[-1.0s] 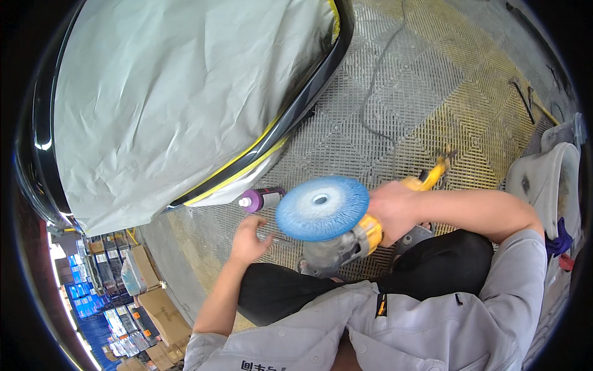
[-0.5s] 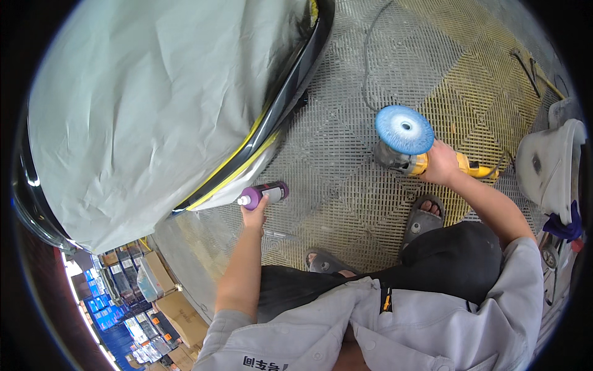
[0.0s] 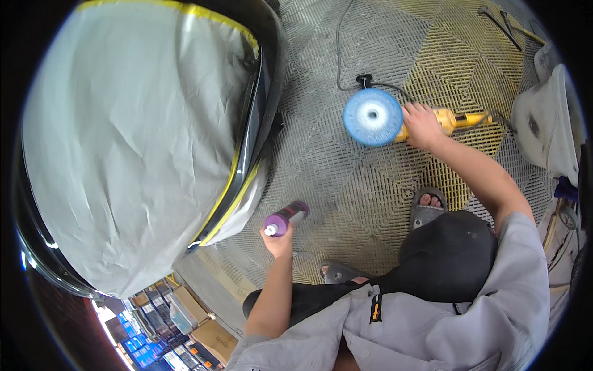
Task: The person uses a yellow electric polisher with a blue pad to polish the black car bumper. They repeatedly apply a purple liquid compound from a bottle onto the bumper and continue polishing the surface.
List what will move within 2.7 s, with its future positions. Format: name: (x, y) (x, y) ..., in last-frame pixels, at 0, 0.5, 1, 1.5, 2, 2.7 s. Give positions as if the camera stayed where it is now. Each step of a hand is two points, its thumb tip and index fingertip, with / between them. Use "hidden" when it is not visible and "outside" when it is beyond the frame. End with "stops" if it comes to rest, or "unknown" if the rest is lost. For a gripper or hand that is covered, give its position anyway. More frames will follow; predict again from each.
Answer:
yellow electric polisher with blue pad: (400, 123) (397, 50) (403, 54) stops
purple polishing compound bottle: (286, 218) (333, 204) (353, 171) (351, 174) (348, 221) hidden
left hand: (291, 222)/(269, 220) (339, 220)/(313, 201) (363, 188)/(338, 163) (362, 190)/(340, 163) (346, 244)/(326, 206) unknown
right hand: (412, 133)/(401, 110) (423, 60)/(419, 41) (409, 189)/(405, 182) (408, 229)/(406, 224) (420, 195)/(425, 186) unknown

